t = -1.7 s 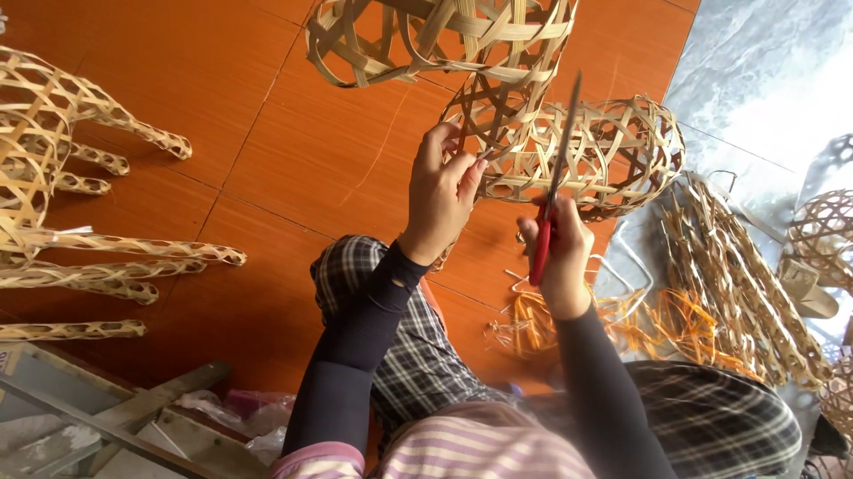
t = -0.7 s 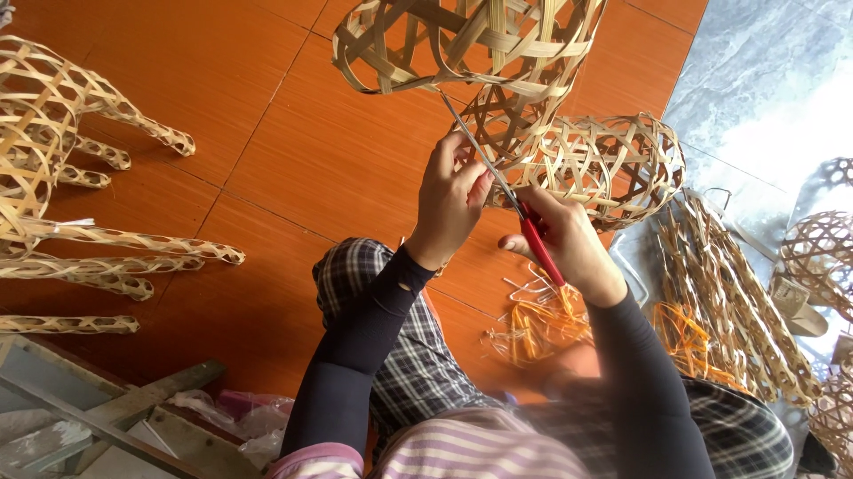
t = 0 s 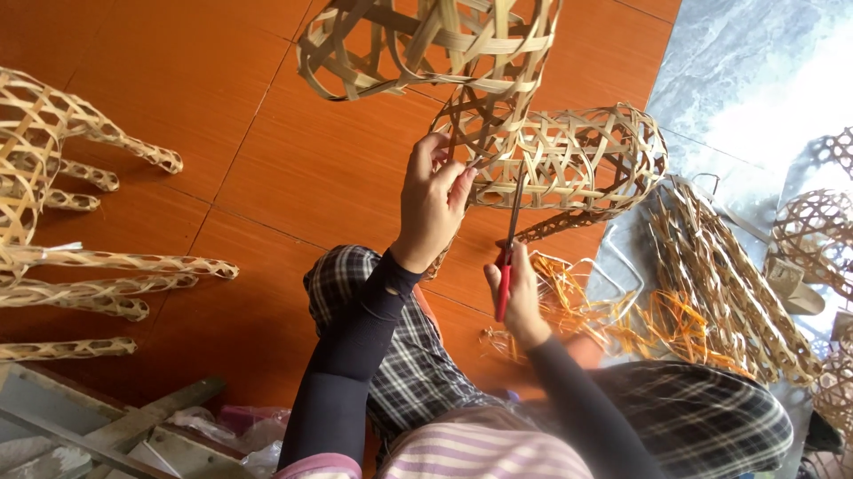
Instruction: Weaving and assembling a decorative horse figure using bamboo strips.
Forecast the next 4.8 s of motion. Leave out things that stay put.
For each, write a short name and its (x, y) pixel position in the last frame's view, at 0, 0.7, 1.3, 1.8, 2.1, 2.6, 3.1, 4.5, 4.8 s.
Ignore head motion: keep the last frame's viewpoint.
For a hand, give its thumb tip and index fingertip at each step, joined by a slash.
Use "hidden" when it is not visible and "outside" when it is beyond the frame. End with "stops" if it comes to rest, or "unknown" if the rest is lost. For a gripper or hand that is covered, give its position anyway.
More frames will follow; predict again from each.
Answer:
woven bamboo horse figure: (513, 126) (513, 124) (511, 128) (509, 130) (515, 126) (503, 142) hidden (546, 146) (511, 140)
red-handled scissors: (509, 250) (493, 261) (494, 254) (481, 209) (500, 284) (511, 316) stops
woven bamboo leg tube: hidden hidden hidden hidden hidden hidden (705, 302) (506, 296) (496, 299)
left hand: (474, 170)/(467, 163) (473, 170)/(463, 168) (463, 166)/(459, 174) (461, 169)/(462, 174) (456, 162)/(459, 167) (421, 151)/(403, 118) unknown
right hand: (485, 263)/(501, 244) (474, 271)/(484, 257) (492, 280)/(485, 259) (500, 225)/(468, 229) (483, 292)/(493, 277) (553, 271)/(557, 272) (691, 277)/(715, 265) (490, 299)/(501, 294) (488, 296)/(510, 281)

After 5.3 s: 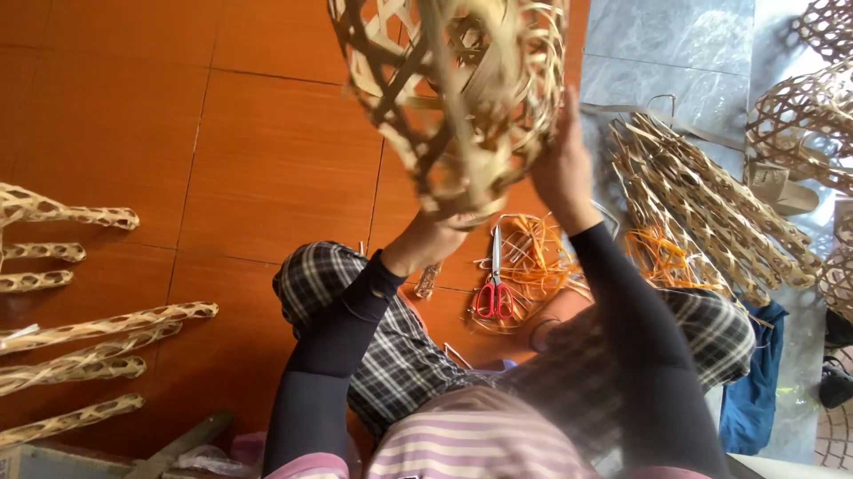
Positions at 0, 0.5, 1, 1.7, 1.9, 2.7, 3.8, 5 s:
woven bamboo horse figure: (467, 93) (589, 77) (595, 90) (576, 101) (567, 108) (579, 105) (551, 98) (558, 90)
woven bamboo leg tube: (431, 273) (401, 213) (427, 203) (439, 207) (435, 209) (421, 214) (422, 165) (487, 171)
left hand: (477, 203)/(488, 180) (483, 189)/(487, 168) (484, 179)/(480, 175) (495, 182)/(487, 183) (495, 167)/(484, 171) (480, 169)/(472, 178) (494, 149)/(471, 133) (495, 169)/(498, 173)
right hand: (535, 146)/(572, 91) (604, 132)/(612, 114) (648, 126)/(621, 112) (618, 136)/(614, 110) (553, 171)/(577, 144) (560, 160)/(584, 130) (558, 163)/(600, 130) (560, 157)/(571, 137)

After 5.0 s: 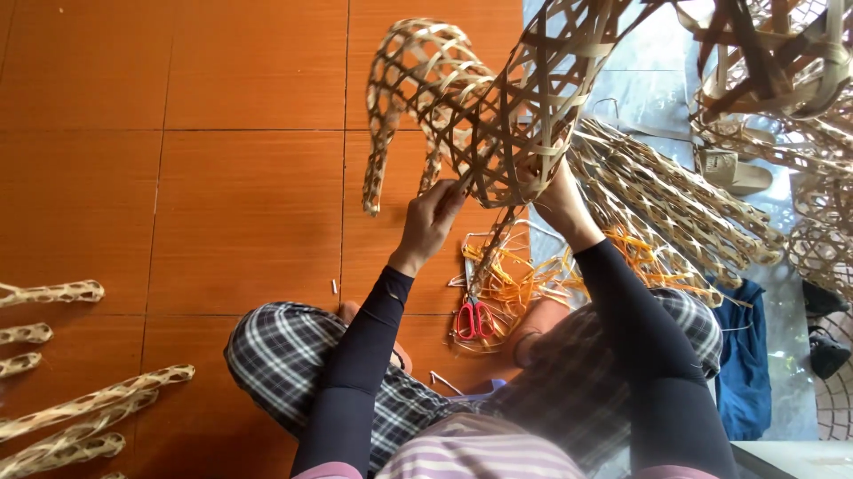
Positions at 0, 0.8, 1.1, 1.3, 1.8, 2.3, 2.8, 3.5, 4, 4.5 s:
woven bamboo horse figure: (507, 113) (508, 114) (496, 121) (484, 119) (491, 135) (498, 134) (513, 144) (492, 164) (486, 158) (479, 162)
woven bamboo leg tube: (450, 200) (453, 200) (441, 244) (431, 246) (416, 247) (423, 241) (435, 258) (416, 210) stops
left hand: (458, 197)/(462, 200) (462, 201)/(471, 200) (458, 205)/(470, 211) (447, 201)/(458, 203) (471, 212)/(471, 208) (480, 219)/(474, 220) (457, 213)/(468, 215) (413, 176)/(431, 159) (419, 179)/(442, 174) (420, 175)/(440, 186)
right hand: (519, 175)/(526, 155) (520, 185)/(537, 144) (522, 177)/(537, 142) (531, 175)/(539, 124) (571, 168)/(551, 143) (582, 157)/(568, 150) (574, 155)/(593, 97) (494, 175)/(517, 113) (499, 162)/(517, 115) (500, 172)/(517, 122)

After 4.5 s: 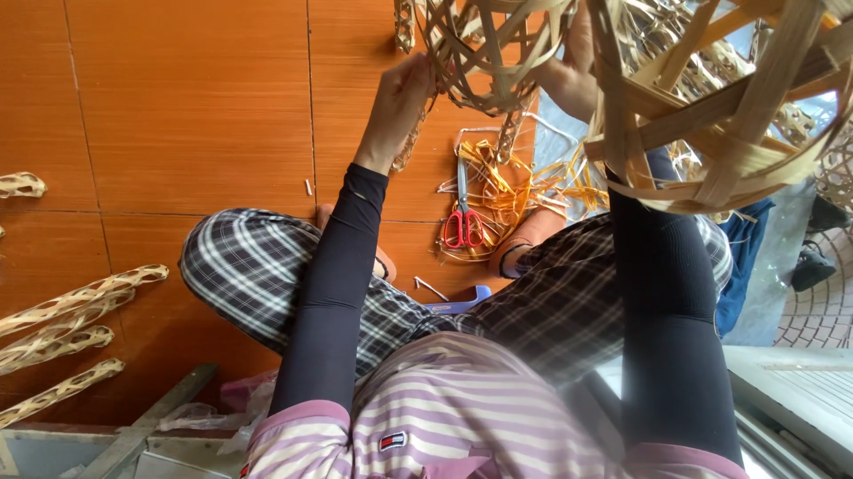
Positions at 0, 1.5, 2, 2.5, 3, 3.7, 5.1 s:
woven bamboo horse figure: (507, 47) (509, 27) outside (488, 2) (490, 31) outside (503, 47)
woven bamboo leg tube: (421, 113) (405, 86) (409, 108) (404, 110) (407, 117) (408, 113) (409, 104)
left hand: (427, 62)/(452, 78) (406, 38)/(440, 35) (417, 55)/(418, 86) (408, 60)/(432, 66) (408, 60)/(436, 53) (410, 58)/(439, 62) (399, 59)/(413, 71)
right hand: (533, 63)/outside (590, 77)/(574, 48) outside unknown

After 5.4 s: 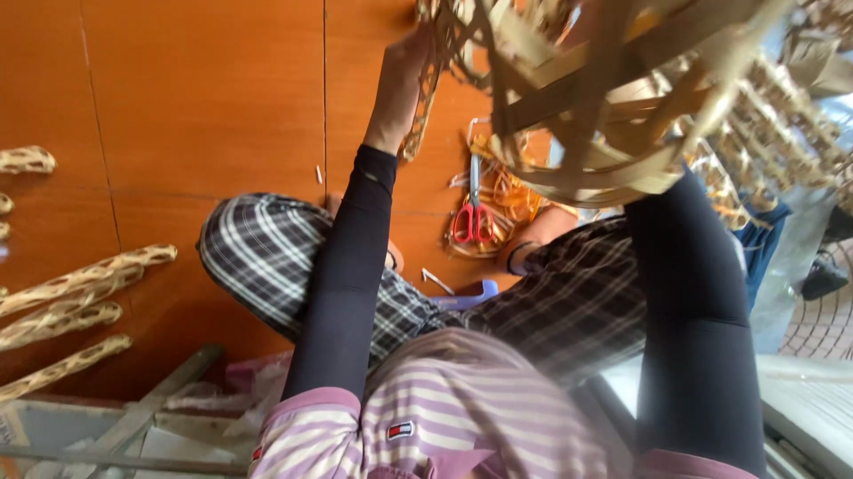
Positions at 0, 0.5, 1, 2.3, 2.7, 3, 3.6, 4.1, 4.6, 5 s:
woven bamboo horse figure: (533, 60) (532, 49) outside (398, 35) (401, 40) (407, 40) (431, 51) (420, 51) (414, 56) (413, 57)
woven bamboo leg tube: (425, 96) (429, 82) (421, 96) (432, 199) (434, 200) (440, 204) (455, 208) (454, 209) (458, 215) (458, 219)
thin white tying strip: hidden hidden hidden (490, 151) (483, 139) (474, 127) (479, 135) (462, 143) (465, 161) (433, 200)
left hand: (436, 47)/(454, 33) (422, 35)/(448, 20) (412, 37)/(435, 50) (427, 108)/(435, 113) (430, 121)/(437, 121) (438, 130)/(448, 137) (453, 152)/(468, 139) (431, 149)/(418, 166) (460, 165)/(450, 170) (462, 167)/(456, 158)
right hand: (603, 39)/(622, 3) (588, 27)/(598, 34) outside/(606, 30) (504, 157)/(500, 146) (480, 147)/(488, 143) (477, 134)/(484, 117) (478, 145)/(476, 149) (485, 153)/(487, 123) (473, 173)/(484, 167) (472, 163)/(458, 141)

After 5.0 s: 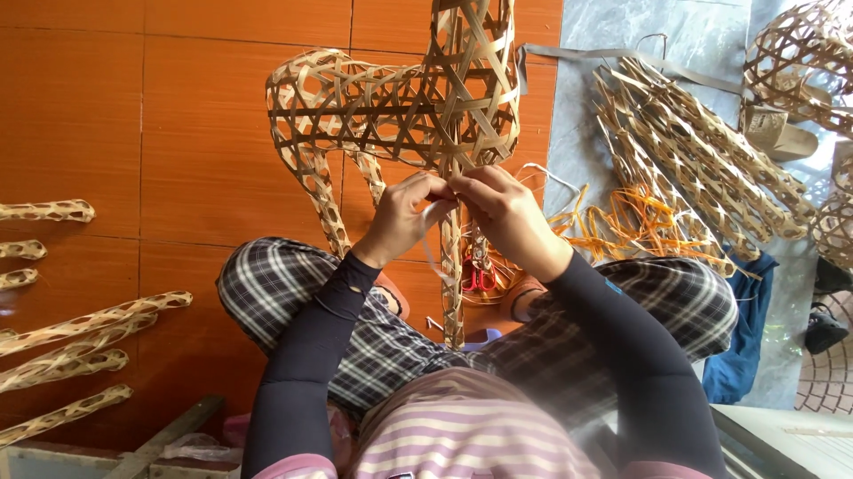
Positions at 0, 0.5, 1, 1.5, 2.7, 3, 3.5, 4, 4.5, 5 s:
woven bamboo horse figure: (413, 113) (407, 115) (410, 115) (409, 118) (429, 118) (425, 119) (427, 117) (436, 119) (431, 121) (431, 111)
woven bamboo leg tube: (452, 250) (447, 251) (453, 245) (456, 249) (458, 251) (456, 249) (456, 248) (462, 250) (463, 249) (471, 248)
thin white tying strip: (429, 233) (439, 223) (426, 240) (453, 236) (468, 211) (495, 181) (507, 158) (462, 193) (469, 190) (461, 186)
left hand: (455, 205)/(450, 197) (449, 195)/(444, 197) (419, 188)/(419, 188) (448, 199)/(448, 201) (460, 205)/(457, 198) (459, 201)/(456, 196) (455, 198)/(443, 164) (460, 203)/(453, 192) (446, 203)/(451, 201) (476, 223)/(464, 195)
right hand: (463, 200)/(451, 181) (458, 205)/(457, 194) (471, 190)/(476, 189) (471, 193)/(469, 188) (490, 202)/(472, 201) (467, 204)/(460, 188) (462, 204)/(454, 185) (465, 200)/(461, 197) (485, 177)/(491, 153) (466, 201)/(457, 186)

